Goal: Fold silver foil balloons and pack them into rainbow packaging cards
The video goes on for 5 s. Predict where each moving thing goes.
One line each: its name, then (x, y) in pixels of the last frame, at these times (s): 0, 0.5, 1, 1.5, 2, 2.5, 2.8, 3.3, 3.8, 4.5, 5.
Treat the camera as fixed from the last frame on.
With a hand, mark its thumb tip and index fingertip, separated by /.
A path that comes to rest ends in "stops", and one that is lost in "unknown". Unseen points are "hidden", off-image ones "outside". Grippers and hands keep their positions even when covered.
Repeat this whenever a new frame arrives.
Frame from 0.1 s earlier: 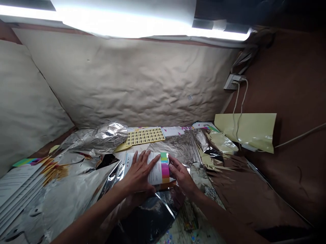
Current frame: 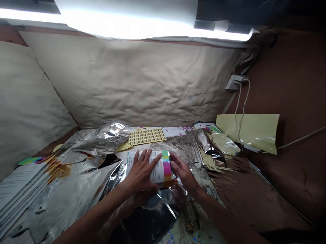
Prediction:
white packaging card with rainbow stripe: (149, 167) (150, 165) (151, 166) (157, 161) (156, 181) (158, 207) (159, 208) (158, 205) (158, 207) (157, 217) (153, 204)
left hand: (156, 190)/(161, 154) (158, 179)/(163, 151) (159, 180)/(166, 152) (171, 175)/(153, 143) (158, 158)/(154, 143) (154, 173)/(154, 171) (150, 176)/(155, 176) (150, 178)/(156, 173) (150, 180)/(157, 174) (150, 183)/(147, 177) (160, 173)/(160, 175)
right hand: (173, 161)/(171, 151) (170, 163)/(164, 155) (166, 161)/(158, 163) (171, 160)/(166, 152) (166, 160)/(163, 155) (165, 172)/(165, 171) (166, 173)/(164, 174) (166, 182)/(159, 174) (159, 181)/(160, 180) (160, 185)/(163, 176) (165, 171)/(163, 174)

